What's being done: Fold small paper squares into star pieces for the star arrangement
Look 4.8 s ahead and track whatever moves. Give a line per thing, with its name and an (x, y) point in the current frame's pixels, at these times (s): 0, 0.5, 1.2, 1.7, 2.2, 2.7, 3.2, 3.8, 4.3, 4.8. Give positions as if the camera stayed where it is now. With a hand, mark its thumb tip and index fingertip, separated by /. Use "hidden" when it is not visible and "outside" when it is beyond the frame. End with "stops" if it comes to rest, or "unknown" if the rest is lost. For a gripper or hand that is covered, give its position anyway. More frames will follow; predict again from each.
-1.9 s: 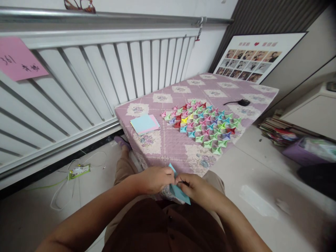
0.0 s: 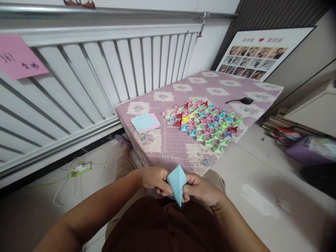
light blue folded paper square: (177, 183) (177, 178) (179, 169) (179, 177) (175, 178) (180, 183) (183, 179) (183, 182) (182, 175) (184, 175)
left hand: (173, 196)/(170, 195) (171, 189)/(174, 185) (178, 186)/(180, 181) (179, 187)/(181, 181) (177, 183)/(178, 181) (176, 182)/(177, 182) (173, 183)/(177, 187) (178, 184)/(183, 182) (174, 183)/(180, 186) (172, 181)/(178, 182)
right hand: (183, 189)/(180, 192) (182, 185)/(179, 186) (183, 181)/(182, 183) (184, 184)/(184, 187) (184, 182)/(182, 182) (186, 184)/(183, 186) (191, 181)/(184, 184) (189, 181)/(186, 188) (184, 185)/(182, 188) (180, 181)/(182, 185)

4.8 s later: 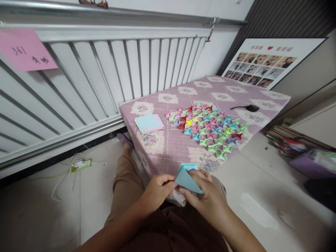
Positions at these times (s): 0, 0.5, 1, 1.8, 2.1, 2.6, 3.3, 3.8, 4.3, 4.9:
light blue folded paper square: (187, 178) (188, 175) (185, 172) (178, 172) (178, 173) (178, 174) (178, 179) (178, 180) (177, 184) (178, 189)
left hand: (175, 184)/(180, 186) (177, 183)/(180, 188) (176, 180)/(176, 186) (173, 182)/(175, 183) (174, 182)/(176, 182) (175, 184)/(177, 185) (171, 176)/(169, 179) (170, 176)/(166, 180) (169, 179)/(167, 181) (175, 180)/(172, 183)
right hand: (183, 185)/(185, 189) (184, 180)/(186, 186) (182, 175)/(182, 175) (181, 178)/(183, 184) (183, 178)/(184, 185) (184, 176)/(188, 187) (183, 175)/(184, 181) (181, 175)/(183, 182) (179, 176)/(182, 182) (178, 176)/(182, 181)

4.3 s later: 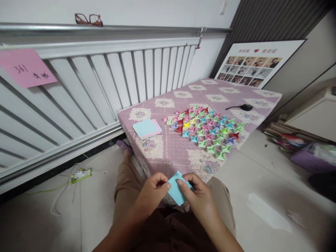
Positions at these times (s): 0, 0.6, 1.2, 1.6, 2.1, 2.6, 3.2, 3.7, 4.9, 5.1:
light blue folded paper square: (177, 188) (178, 194) (173, 182) (173, 184) (174, 185) (176, 187) (174, 184) (170, 181) (167, 178) (167, 180)
left hand: (169, 184)/(167, 186) (175, 185)/(173, 188) (167, 175)/(167, 179) (169, 177)/(167, 180) (170, 179)/(169, 181) (170, 181)/(170, 184) (169, 178)/(168, 183) (167, 179)/(166, 180) (164, 175)/(162, 175) (164, 177)/(162, 177)
right hand: (179, 180)/(182, 186) (178, 180)/(182, 185) (175, 182)/(175, 184) (178, 183)/(180, 184) (183, 180)/(183, 186) (185, 178)/(184, 184) (176, 183)/(173, 184) (174, 183)/(176, 189) (179, 180)/(181, 188) (177, 181)/(179, 188)

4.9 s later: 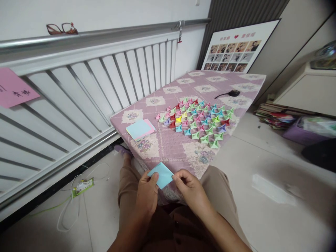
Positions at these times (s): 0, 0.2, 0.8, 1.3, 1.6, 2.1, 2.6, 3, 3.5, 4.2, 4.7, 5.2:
light blue folded paper square: (162, 175) (162, 177) (165, 167) (164, 170) (166, 170) (164, 168) (164, 169) (164, 168) (168, 177) (172, 172) (176, 159) (177, 159)
left hand: (158, 173)/(158, 173) (159, 175)/(158, 174) (171, 179)/(170, 179) (169, 180)/(169, 185) (168, 181)/(170, 184) (167, 178)/(170, 180) (155, 171)/(154, 181) (163, 174)/(164, 175) (167, 183)/(170, 180) (170, 177)/(172, 180) (174, 169)/(167, 156) (176, 164)/(173, 154)
right hand: (173, 175)/(176, 182) (171, 176)/(175, 182) (172, 171)/(174, 178) (172, 170)/(176, 176) (177, 166)/(180, 173) (166, 177)/(169, 183) (166, 177)/(171, 185) (165, 177)/(170, 186) (166, 178)/(166, 176) (173, 165)/(174, 171) (181, 157)/(181, 156) (181, 158)/(180, 154)

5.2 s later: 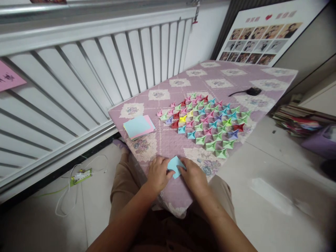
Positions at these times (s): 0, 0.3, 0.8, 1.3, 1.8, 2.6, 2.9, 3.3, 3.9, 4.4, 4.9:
left hand: (173, 172)/(171, 160) (173, 172)/(171, 159) (171, 168)/(171, 160) (175, 166)/(173, 159) stops
right hand: (180, 166)/(179, 160) (181, 166)/(182, 158) (181, 166)/(180, 159) (181, 166)/(180, 159) (181, 166)/(181, 158) (182, 167)/(180, 160) (182, 167)/(181, 160) (181, 167)/(180, 161) (181, 167)/(180, 161) (182, 166)/(181, 164) (182, 167)/(183, 168)

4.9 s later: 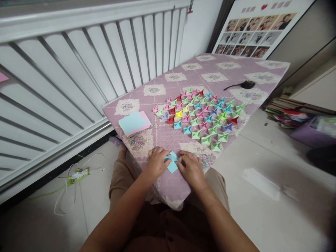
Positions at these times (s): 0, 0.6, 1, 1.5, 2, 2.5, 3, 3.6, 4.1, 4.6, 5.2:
left hand: (169, 160)/(169, 156) (167, 160)/(167, 160) (164, 160)/(166, 161) (164, 162)/(165, 163) (164, 163)/(164, 164) (164, 164)/(164, 164) (166, 166)/(170, 163) (165, 166)/(167, 164) (156, 164)/(161, 160) (167, 170)/(170, 163) (169, 174)/(175, 165)
right hand: (178, 161)/(179, 163) (178, 161)/(178, 162) (178, 162)/(178, 163) (179, 164)/(179, 167) (179, 166)/(177, 165) (180, 167)/(176, 165) (184, 168)/(178, 164) (174, 172)/(169, 163) (174, 171)/(169, 163) (174, 172)/(169, 164) (182, 171)/(175, 164)

